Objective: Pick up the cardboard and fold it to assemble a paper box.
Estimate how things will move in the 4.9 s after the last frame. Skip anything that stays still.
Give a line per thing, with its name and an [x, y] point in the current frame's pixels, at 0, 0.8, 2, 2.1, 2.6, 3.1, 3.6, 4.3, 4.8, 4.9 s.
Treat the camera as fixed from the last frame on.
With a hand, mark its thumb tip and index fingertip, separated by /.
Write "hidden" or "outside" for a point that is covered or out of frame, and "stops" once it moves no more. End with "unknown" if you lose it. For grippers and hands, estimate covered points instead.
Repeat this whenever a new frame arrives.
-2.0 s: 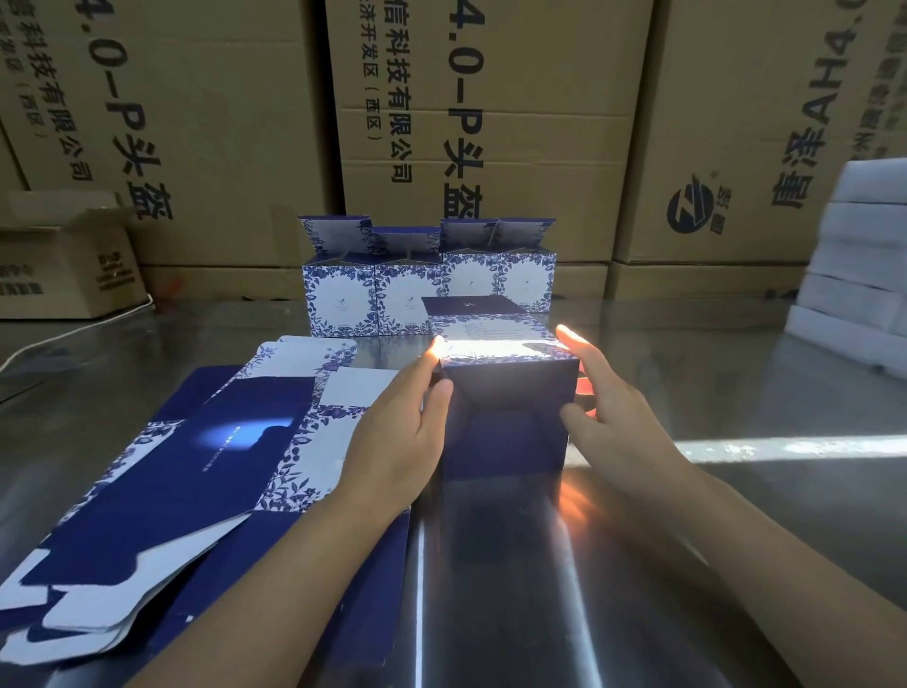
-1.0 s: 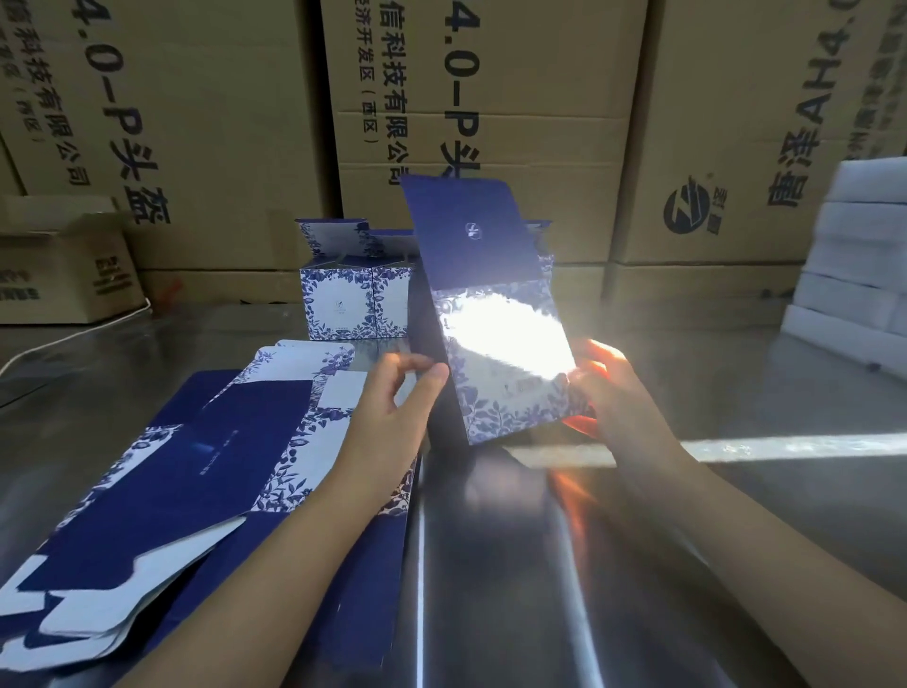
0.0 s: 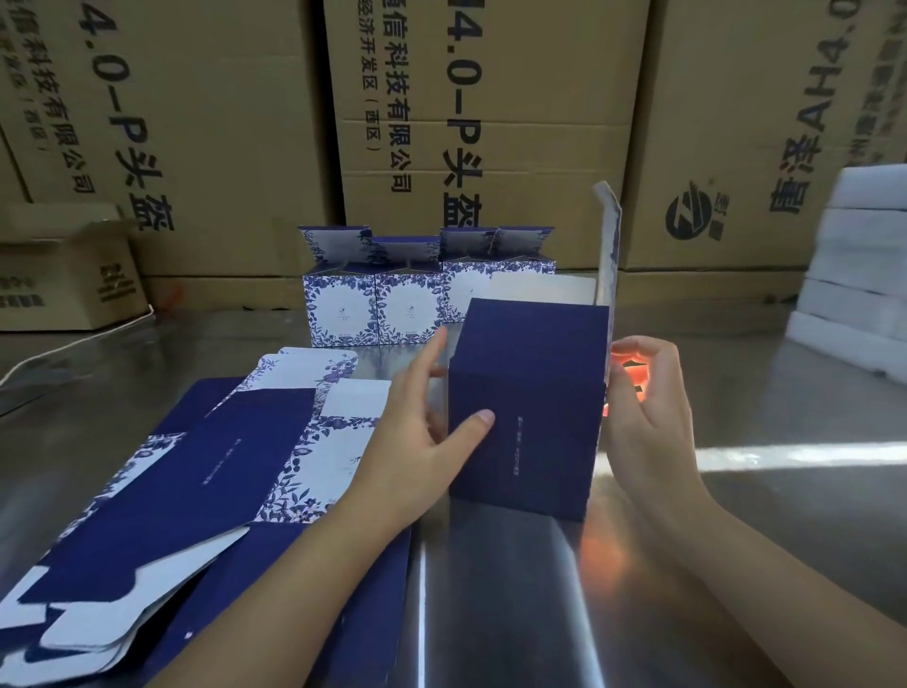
blue and white floral paper box: [527, 404] [517, 400] [518, 381] [516, 381] [501, 384] [501, 382] [498, 381] [499, 380] [509, 383] [512, 382]
left hand: [491, 405]/[450, 324] [476, 396]/[477, 338] [487, 395]/[488, 398] [485, 395]/[486, 398] [459, 379]/[462, 378] [457, 376]/[458, 376] [459, 382]/[462, 386] [460, 386]/[461, 391] [475, 392]/[475, 387] [467, 386]/[470, 384]
right hand: [609, 356]/[607, 345] [539, 401]/[517, 366] [523, 399]/[509, 400] [523, 399]/[506, 399] [550, 382]/[535, 370] [583, 378]/[557, 359] [594, 401]/[572, 375] [568, 387]/[551, 397] [551, 399]/[536, 399] [554, 397]/[540, 394]

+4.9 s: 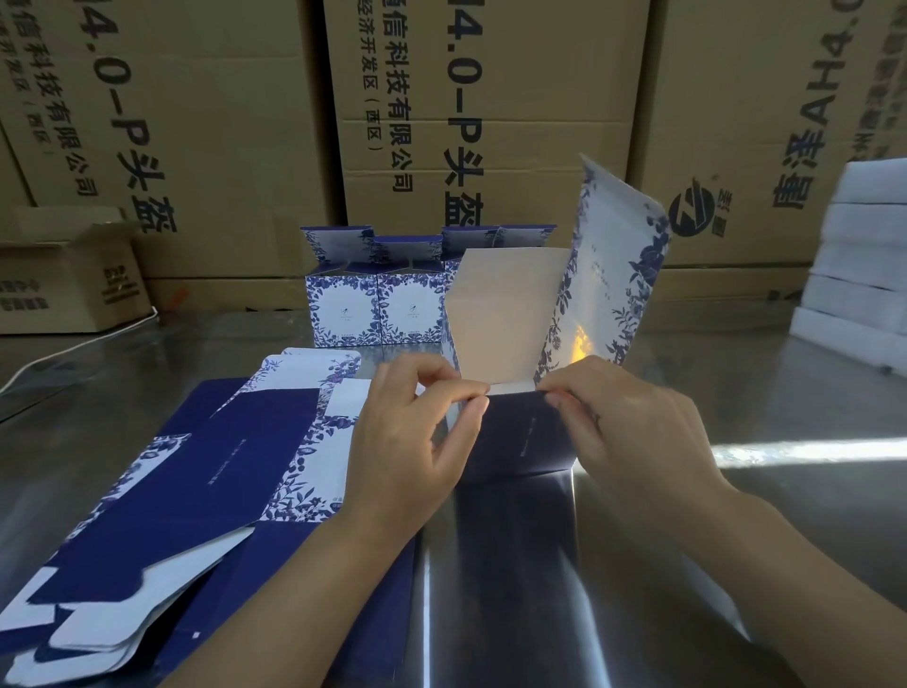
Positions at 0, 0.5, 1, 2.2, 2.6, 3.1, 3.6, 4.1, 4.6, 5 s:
blue and white floral paper box: [516, 380] [517, 379] [513, 381] [523, 396] [559, 418] [562, 431] [556, 432] [524, 436] [526, 428] [528, 415]
left hand: [471, 385]/[473, 382] [473, 388]/[474, 388] [485, 398]/[483, 396] [459, 389]/[455, 337] [460, 387]/[448, 324] [463, 417]/[508, 358] [490, 406]/[516, 381] [499, 400]/[498, 379] [453, 381]/[462, 361] [481, 385]/[483, 375]
right hand: [558, 395]/[544, 392] [551, 398]/[531, 389] [546, 405]/[529, 397] [630, 364]/[602, 370] [638, 326]/[595, 348] [637, 312]/[580, 342] [660, 315]/[612, 328] [531, 404]/[510, 385] [596, 391]/[552, 369] [533, 389]/[519, 381]

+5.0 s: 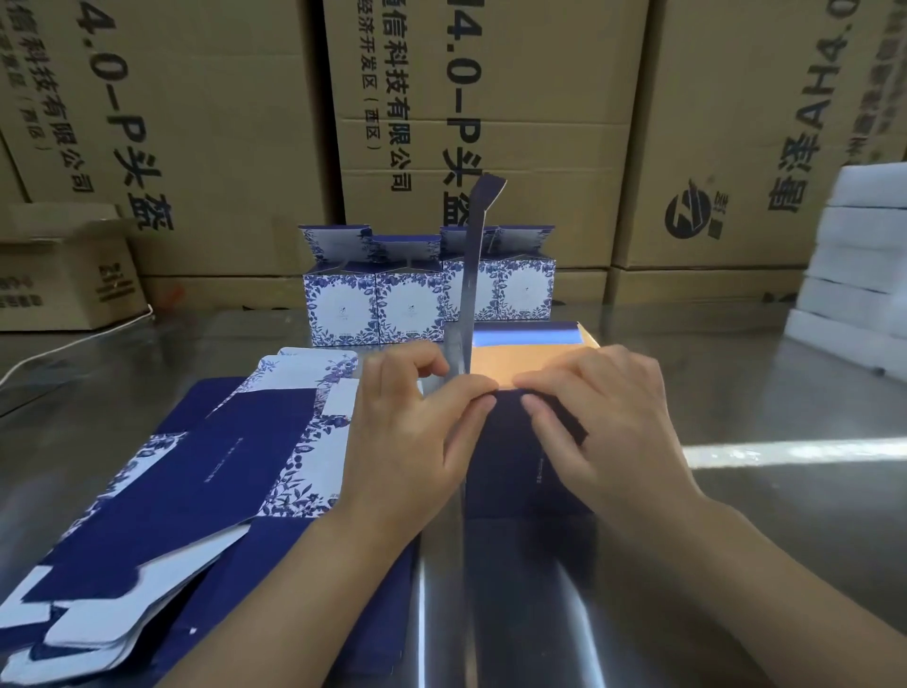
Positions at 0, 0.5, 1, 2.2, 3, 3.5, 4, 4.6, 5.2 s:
blue and white floral paper box: [527, 414] [536, 383] [524, 381] [509, 370] [501, 411] [517, 436] [535, 446] [552, 463] [561, 473]
left hand: [481, 385]/[483, 374] [493, 397]/[496, 385] [474, 392]/[472, 394] [431, 406]/[431, 394] [465, 378]/[466, 383] [453, 365]/[465, 382] [445, 375]/[457, 384] [466, 381]/[437, 368] [460, 374]/[478, 358]
right hand: [533, 388]/[519, 380] [530, 397]/[515, 394] [542, 393]/[529, 393] [548, 397]/[547, 402] [566, 370]/[548, 356] [644, 339]/[602, 346] [589, 350]/[554, 364] [581, 368]/[573, 375] [605, 362]/[559, 351]

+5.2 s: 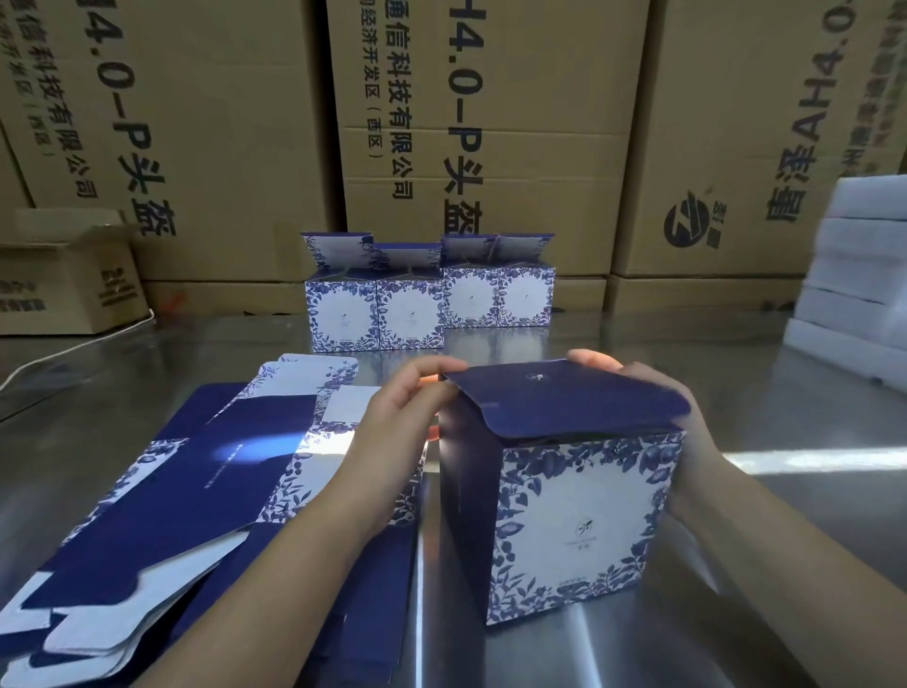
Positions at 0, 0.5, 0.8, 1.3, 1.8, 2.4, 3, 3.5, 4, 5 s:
blue and white floral paper box: [560, 482] [559, 481] [540, 466] [515, 446] [513, 445] [514, 447] [511, 444] [510, 441] [510, 440] [510, 431]
left hand: [460, 382]/[478, 367] [479, 402]/[479, 372] [447, 374]/[472, 365] [504, 438]/[492, 372] [504, 404]/[498, 380] [501, 405]/[505, 390] [488, 404]/[496, 383] [470, 406]/[478, 382] [458, 404]/[471, 384] [494, 396]/[508, 379]
right hand: [604, 372]/[559, 360] [596, 394]/[554, 364] [588, 347]/[561, 362] [580, 405]/[556, 349] [534, 418]/[518, 382] [508, 409]/[508, 383] [525, 411]/[524, 392] [560, 414]/[548, 384] [577, 411]/[564, 386] [509, 403]/[508, 386]

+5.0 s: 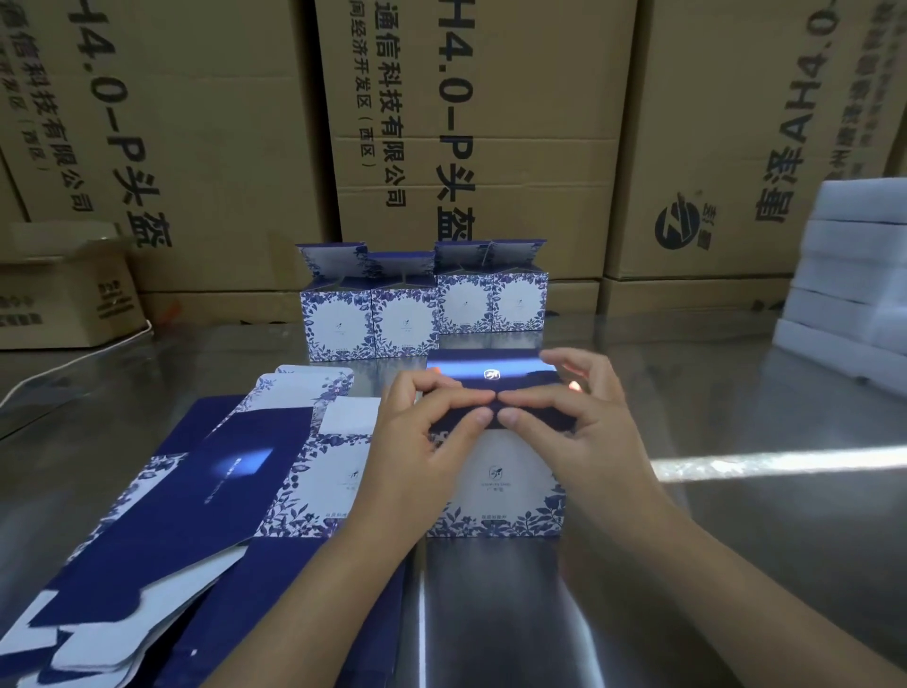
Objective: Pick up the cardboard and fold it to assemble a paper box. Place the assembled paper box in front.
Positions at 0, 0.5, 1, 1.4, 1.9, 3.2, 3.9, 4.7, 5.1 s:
blue and white floral paper box: [496, 447] [503, 388] [482, 288] [470, 312] stops
blue and white floral cardboard box blank: [283, 484] [283, 484] [283, 484] [283, 484] [283, 484] [284, 488] [381, 449] [559, 406] [539, 416]
left hand: [483, 409]/[496, 393] [476, 369]/[474, 353] [463, 262]/[469, 253] [448, 287]/[454, 281] [450, 307]/[456, 269] [346, 455]/[347, 439] [404, 412]/[389, 400] [385, 469]/[371, 425] [427, 384]/[436, 414]
right hand: [498, 415]/[496, 400] [531, 375]/[529, 348] [509, 273]/[513, 258] [496, 291]/[497, 281] [500, 321]/[499, 276] [363, 507]/[425, 531] [493, 436]/[484, 465] [661, 425]/[658, 438] [639, 420]/[628, 436]

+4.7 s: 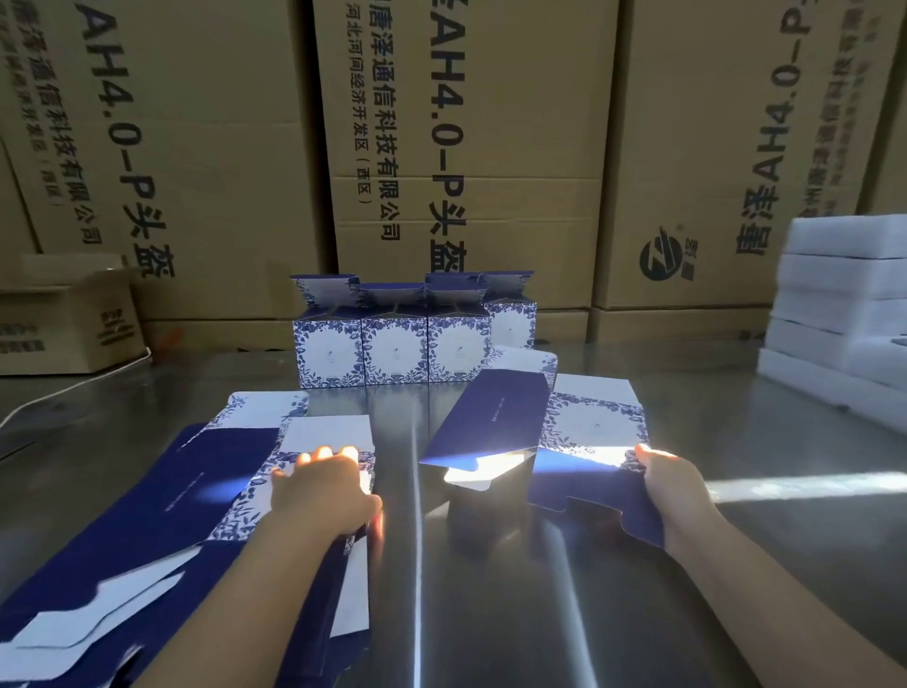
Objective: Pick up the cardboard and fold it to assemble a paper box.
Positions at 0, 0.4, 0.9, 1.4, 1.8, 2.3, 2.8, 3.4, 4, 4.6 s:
blue and white floral cardboard box blank: [541, 433] [522, 442] [505, 453] [538, 407] [522, 430] [518, 437] [505, 455] [516, 462] [515, 472] [513, 478]
left hand: [367, 494]/[355, 451] [408, 410]/[417, 440] [394, 439]/[422, 478] [380, 441]/[406, 479] [400, 440]/[405, 454] [445, 437]/[470, 429] [412, 388]/[450, 428] [459, 471]/[463, 474] [459, 481]/[452, 478] [452, 492]/[446, 486]
right hand: [637, 451]/[633, 464] [616, 446]/[605, 462] [602, 444]/[589, 457] [628, 419]/[626, 434] [623, 398]/[596, 423] [609, 398]/[536, 431] [549, 466]/[559, 426] [565, 463]/[552, 474] [560, 468]/[548, 482] [555, 478]/[555, 467]

